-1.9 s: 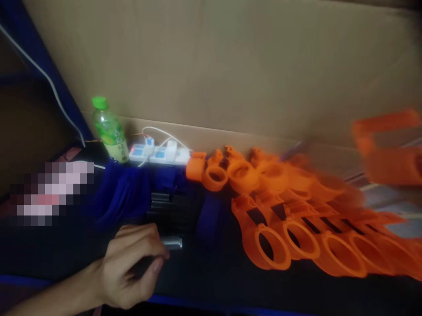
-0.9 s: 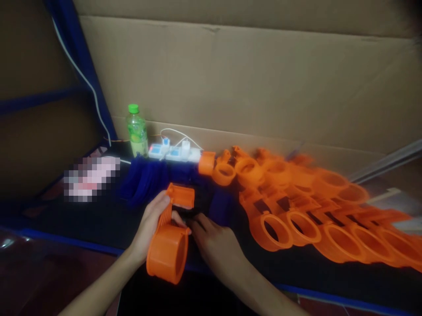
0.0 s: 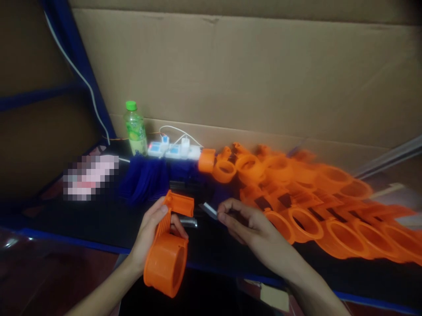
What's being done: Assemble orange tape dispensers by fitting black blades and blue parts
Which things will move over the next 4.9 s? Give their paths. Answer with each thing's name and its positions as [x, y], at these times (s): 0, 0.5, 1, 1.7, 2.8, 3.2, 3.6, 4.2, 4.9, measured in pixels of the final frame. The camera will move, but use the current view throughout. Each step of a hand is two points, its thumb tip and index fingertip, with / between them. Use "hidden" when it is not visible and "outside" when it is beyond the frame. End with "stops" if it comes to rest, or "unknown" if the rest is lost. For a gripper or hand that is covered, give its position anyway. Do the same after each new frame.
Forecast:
orange tape dispenser frame: [167, 245] [172, 248] [171, 254] [176, 258] [186, 272] [185, 271] [184, 269] [171, 255] [170, 254]
serrated metal blade: [210, 211] [210, 213] [214, 218] [213, 213] [205, 218] [201, 218] [196, 215] [184, 199] [181, 197]
left hand: [168, 202]/[179, 205] [176, 208]/[187, 206] [182, 214]/[190, 205] [183, 214]/[192, 215] [198, 230]/[201, 211] [198, 231]/[200, 212] [198, 230]/[200, 212] [176, 207]/[183, 198] [174, 206]/[182, 201]
right hand: [216, 210]/[220, 217] [218, 213]/[221, 222] [222, 218]/[227, 228] [221, 215]/[227, 223] [215, 217]/[215, 221] [211, 215]/[210, 221] [205, 212]/[206, 219] [202, 198]/[200, 189] [203, 199]/[200, 194]

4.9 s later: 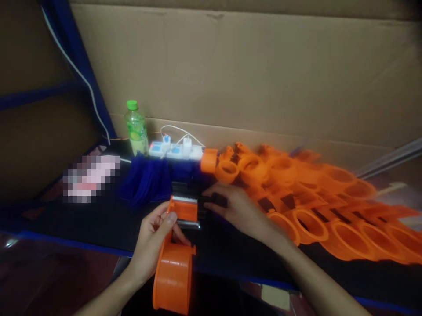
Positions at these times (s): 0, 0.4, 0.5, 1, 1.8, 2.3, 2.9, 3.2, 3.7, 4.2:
orange tape dispenser frame: [174, 259] [181, 254] [184, 254] [190, 265] [185, 266] [183, 269] [168, 262] stops
black plastic plate: [206, 202] [214, 201] [208, 205] [192, 212] [190, 213] [187, 214] [178, 208] stops
left hand: [178, 209]/[185, 203] [178, 209]/[181, 200] [181, 211]/[183, 201] [191, 217]/[192, 208] [190, 218]/[190, 211] [191, 220]/[190, 213] [169, 204]/[176, 208] [172, 205]/[177, 209] [171, 205]/[175, 204] [169, 205]/[175, 203]
right hand: [207, 202]/[203, 196] [220, 203]/[219, 194] [216, 207]/[215, 198] [208, 214]/[200, 207] [205, 219]/[200, 208] [203, 222]/[197, 212] [192, 178]/[189, 166] [189, 171]/[185, 159] stops

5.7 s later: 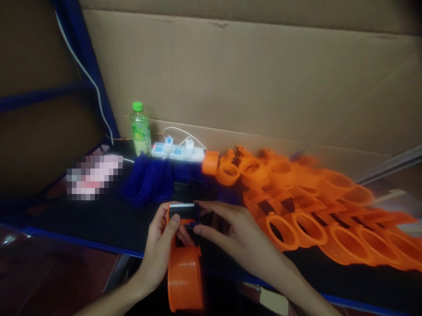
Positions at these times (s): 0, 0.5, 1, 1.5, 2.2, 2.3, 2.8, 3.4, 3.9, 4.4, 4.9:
orange tape dispenser frame: [183, 263] [180, 271] [181, 272] [182, 272] [187, 275] [186, 275] [170, 276] [200, 254] [193, 265] [192, 268] [196, 269]
serrated metal blade: [182, 205] [178, 212] [179, 213] [179, 216] [177, 215] [177, 214] [172, 213] hidden hidden hidden hidden
black plastic plate: [183, 212] [178, 220] [179, 222] [178, 225] [179, 224] [179, 223] [171, 222] hidden hidden hidden hidden
small blue side cap: [197, 217] [194, 224] [195, 226] [195, 228] [193, 227] [193, 227] [179, 229] [188, 210] [178, 229] [178, 231] [178, 227]
left hand: [180, 211]/[183, 208] [183, 228]/[183, 207] [185, 227]/[183, 213] [182, 230]/[183, 213] [174, 218]/[179, 210] [172, 217]/[179, 210] [165, 210]/[176, 205] [171, 210]/[177, 192] [182, 223]/[181, 198] [182, 223]/[187, 206] [186, 220]/[189, 202]
right hand: [196, 226]/[192, 202] [191, 237]/[189, 212] [191, 240]/[189, 208] [192, 242]/[190, 210] [198, 240]/[192, 206] [195, 241]/[192, 205] [191, 254]/[190, 209] [216, 248]/[205, 235] [221, 198]/[225, 206] [218, 194]/[223, 202] [221, 193]/[224, 201]

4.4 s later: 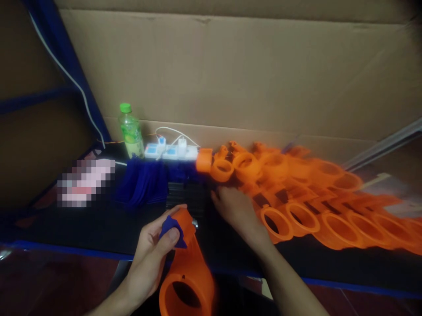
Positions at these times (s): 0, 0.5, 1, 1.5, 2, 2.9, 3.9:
orange tape dispenser frame: [187, 268] [191, 268] [193, 264] [194, 261] [196, 262] [198, 266] [192, 269]
serrated metal blade: hidden hidden hidden hidden hidden [170, 224] [180, 258]
small blue side cap: [173, 232] [173, 227] [171, 220] [170, 220] [168, 223] [178, 250] [188, 296]
blue plastic cover: hidden hidden [226, 209] [216, 212] [208, 227] [207, 242] [219, 273]
left hand: [176, 223]/[181, 205] [180, 220]/[183, 202] [175, 215]/[182, 199] [173, 215]/[175, 196] [174, 218]/[169, 195] [194, 249]/[176, 204] outside/[193, 226]
right hand: [213, 191]/[219, 199] [216, 190]/[220, 198] [227, 201]/[230, 205] [216, 222]/[211, 184] [195, 240]/[193, 200] [202, 225]/[192, 217] [207, 236]/[205, 233]

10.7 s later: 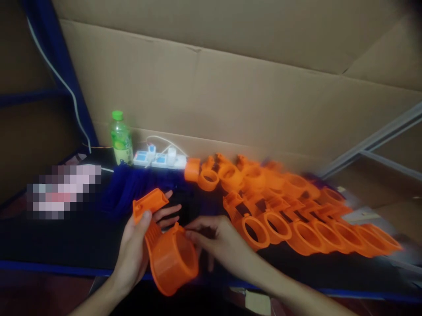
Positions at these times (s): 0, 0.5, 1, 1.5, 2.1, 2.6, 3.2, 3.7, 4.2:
orange tape dispenser frame: [165, 243] [151, 264] [151, 265] [154, 265] [164, 269] [164, 274] [169, 279] [173, 281] [176, 281]
serrated metal blade: hidden hidden hidden [183, 230] [194, 220] [197, 223] [196, 228] [190, 227] [187, 227]
left hand: [151, 206]/[161, 192] [151, 210]/[166, 210] [154, 210]/[169, 211] [157, 214]/[170, 212] [170, 220]/[181, 221] [174, 225]/[184, 228] [182, 233]/[187, 235] [185, 237]/[190, 234] [188, 241]/[190, 240]
right hand: [186, 227]/[183, 231] [180, 240]/[172, 235] [189, 236]/[183, 237] [197, 229]/[193, 231] [202, 220]/[201, 224] [203, 220]/[205, 227] [203, 224]/[204, 231] [199, 225]/[199, 229] [196, 224]/[196, 228]

